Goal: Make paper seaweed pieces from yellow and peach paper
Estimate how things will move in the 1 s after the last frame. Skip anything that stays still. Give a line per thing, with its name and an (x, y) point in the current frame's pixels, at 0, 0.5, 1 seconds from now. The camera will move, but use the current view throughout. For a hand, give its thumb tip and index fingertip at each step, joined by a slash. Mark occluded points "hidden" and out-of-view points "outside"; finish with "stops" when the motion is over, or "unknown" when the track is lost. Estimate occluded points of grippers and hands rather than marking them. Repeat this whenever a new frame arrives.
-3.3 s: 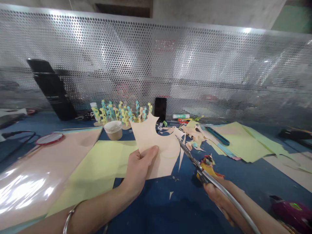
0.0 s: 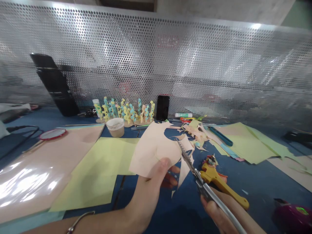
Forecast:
peach paper sheet: (155, 150) (156, 147) (155, 143)
left hand: (168, 159)/(171, 165) (166, 154)/(166, 154) (162, 151)/(163, 151)

